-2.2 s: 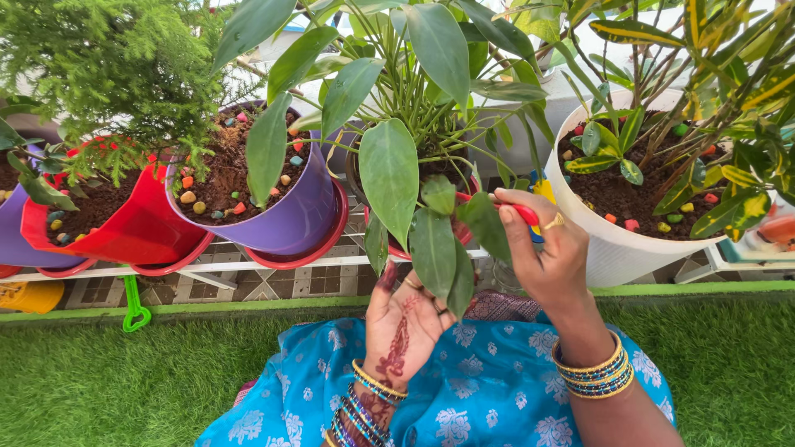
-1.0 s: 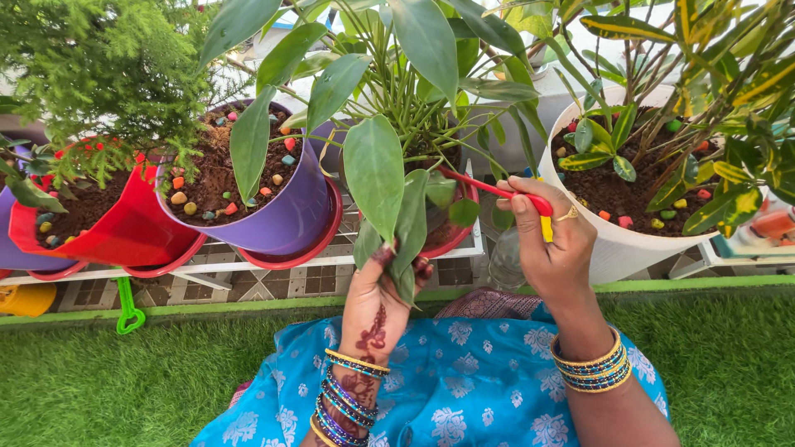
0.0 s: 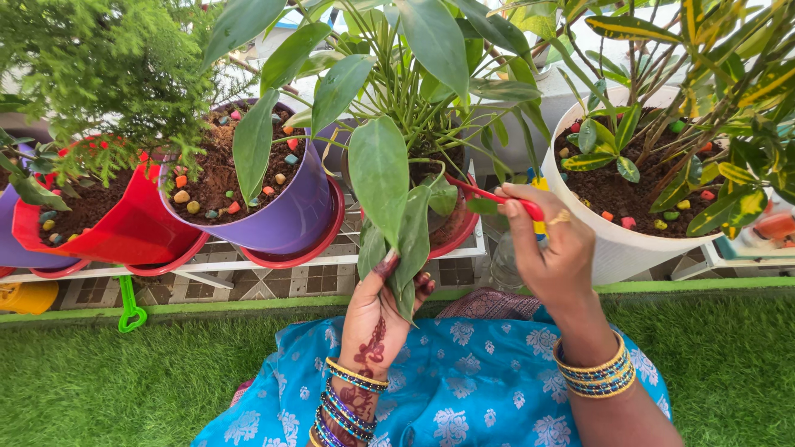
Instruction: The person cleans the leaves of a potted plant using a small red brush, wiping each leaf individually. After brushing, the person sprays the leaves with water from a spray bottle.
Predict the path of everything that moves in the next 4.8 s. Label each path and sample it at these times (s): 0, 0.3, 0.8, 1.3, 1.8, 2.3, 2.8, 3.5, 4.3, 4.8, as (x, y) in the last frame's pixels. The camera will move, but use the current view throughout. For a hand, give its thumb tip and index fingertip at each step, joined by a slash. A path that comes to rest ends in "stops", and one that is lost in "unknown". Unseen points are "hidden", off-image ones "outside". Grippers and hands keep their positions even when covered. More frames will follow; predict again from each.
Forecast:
small red long-handled tool: (492, 196) (488, 209) (470, 223) (459, 229) (425, 230) (405, 246) (407, 248) (443, 246) (460, 198) (463, 250)
left hand: (387, 260)/(402, 247) (381, 262)/(397, 248) (380, 262)/(396, 253) (377, 264)/(395, 254) (354, 251)/(373, 244) (335, 231)/(355, 221) (349, 231)/(367, 223) (359, 233)/(375, 227) (378, 244)/(403, 233) (382, 246)/(408, 237)
right hand: (511, 202)/(509, 187) (498, 215)/(496, 200) (471, 227)/(466, 210) (455, 232)/(451, 217) (452, 279)/(428, 258) (435, 308)/(404, 287) (431, 322)/(410, 298) (485, 307)/(452, 289) (471, 203)/(467, 184) (468, 259)/(465, 243)

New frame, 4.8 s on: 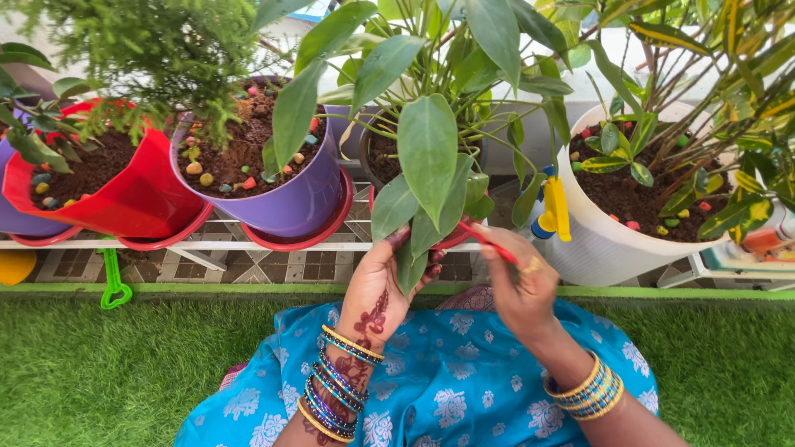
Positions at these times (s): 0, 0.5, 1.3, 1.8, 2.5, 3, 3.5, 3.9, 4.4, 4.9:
small red long-handled tool: (482, 238) (500, 207) (514, 180) (518, 182) (505, 192) (530, 193) (578, 179) (527, 165) (507, 160) (501, 165)
left hand: (397, 231)/(422, 224) (395, 236)/(421, 224) (392, 246)/(413, 232) (393, 249)/(412, 237) (390, 253)/(408, 241) (380, 249)/(399, 238) (380, 246)/(399, 235) (382, 251)/(404, 243) (391, 257)/(412, 249) (389, 258)/(410, 250)
right hand: (486, 248)/(484, 231) (514, 219)/(513, 205) (527, 176)/(523, 165) (534, 188)/(537, 173) (504, 194)/(505, 181) (547, 195)/(543, 181) (623, 196)/(626, 183) (546, 177)/(547, 164) (514, 172)/(514, 156) (508, 181)/(508, 162)

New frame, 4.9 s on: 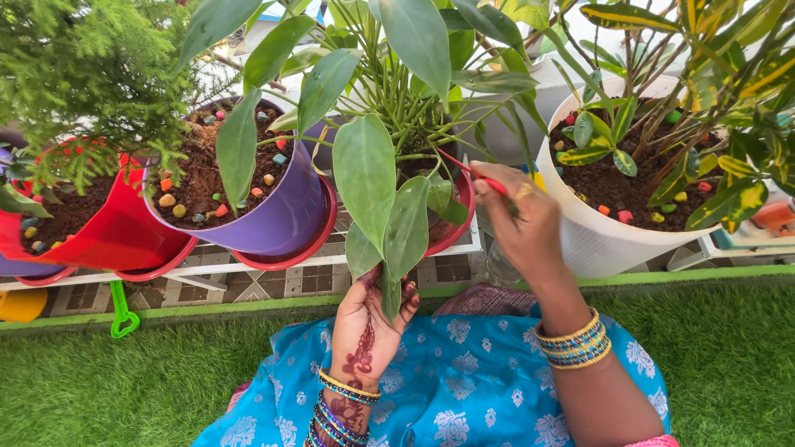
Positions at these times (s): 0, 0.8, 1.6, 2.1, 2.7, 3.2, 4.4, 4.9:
small red long-handled tool: (470, 170) (493, 174) (490, 174) (489, 167) (503, 171) (490, 176) (486, 164) (487, 162)
right hand: (479, 186)/(477, 166) (522, 172)/(517, 157) (521, 169)/(515, 157) (531, 161)/(524, 147) (544, 163)/(536, 151) (520, 173)/(515, 158) (511, 171)/(511, 156) (507, 170)/(507, 155)

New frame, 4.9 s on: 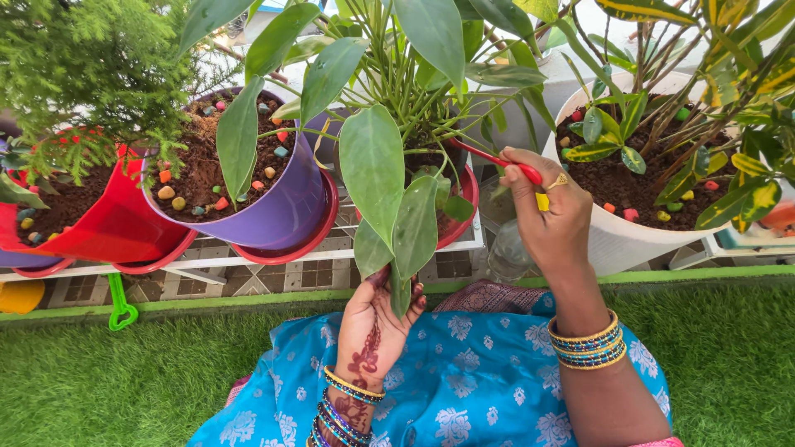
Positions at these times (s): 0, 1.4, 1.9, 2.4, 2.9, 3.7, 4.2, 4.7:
small red long-handled tool: (493, 159) (579, 210) (504, 249) (323, 168) (343, 144) (336, 157) (348, 162) (349, 170)
left hand: (376, 275)/(397, 264) (372, 275)/(388, 256) (396, 283)/(319, 228) (389, 275)/(379, 246) (391, 279)/(392, 260) (396, 272)/(401, 259) stops
right hand: (514, 167)/(514, 152) (651, 233)/(655, 210) (592, 292)/(589, 258) (333, 163)/(327, 150) (345, 140)/(343, 126) (332, 158)/(334, 142) (355, 173)/(350, 149) (358, 174)/(356, 154)

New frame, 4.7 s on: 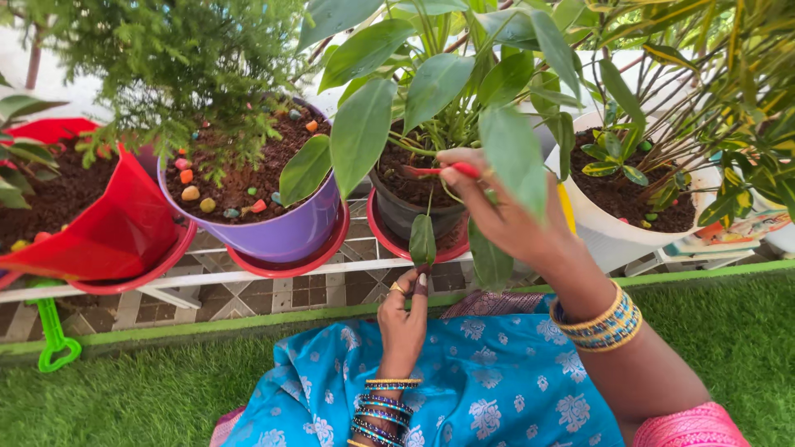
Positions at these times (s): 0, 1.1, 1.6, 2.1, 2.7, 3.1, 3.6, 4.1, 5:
small red long-handled tool: (439, 171) (440, 185) (440, 188) (487, 218) (497, 229) (476, 246) (460, 198) (578, 218) (669, 171)
left hand: (422, 283)/(423, 271) (451, 296)/(440, 276) (461, 313)/(423, 267) (451, 320)/(411, 279) (433, 352)/(401, 312) (428, 386)/(409, 392) (433, 380)/(417, 377) (460, 250)/(467, 240) (469, 211)/(484, 204)
right hand: (447, 175)/(447, 157) (456, 184)/(454, 163) (465, 195)/(457, 176) (500, 232)/(505, 211) (497, 234)/(499, 222) (474, 249)/(476, 237) (453, 184)/(471, 175) (580, 232)/(577, 201) (724, 190)/(723, 166)

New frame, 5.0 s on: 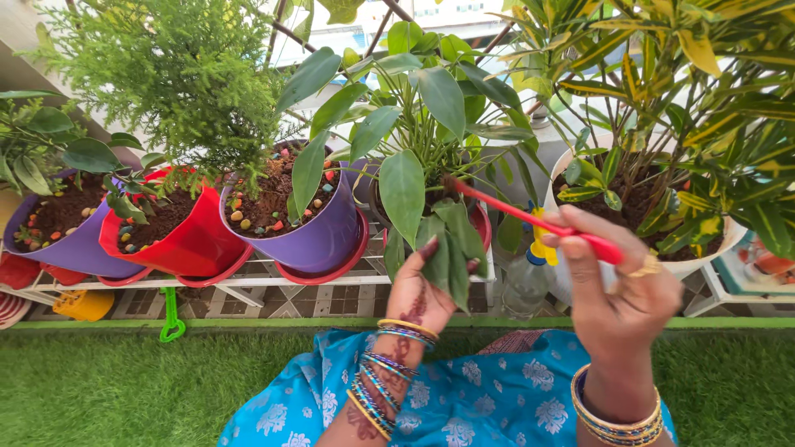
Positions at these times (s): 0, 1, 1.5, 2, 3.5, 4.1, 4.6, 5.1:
small red long-handled tool: (524, 216) (487, 201) (486, 211) (483, 216) (494, 210) (490, 203) (489, 202) (495, 199)
left hand: (432, 242)/(452, 237) (398, 254)/(421, 249) (398, 255)/(416, 249) (392, 257)/(411, 251) (391, 259)/(408, 254) (394, 263)/(414, 260) stops
right hand: (571, 234)/(574, 212) (499, 207)/(500, 191) (493, 210)/(490, 197) (492, 218)/(487, 202) (500, 211)/(500, 197) (500, 207)/(502, 192) (498, 207)/(500, 192) (509, 204)/(508, 189)

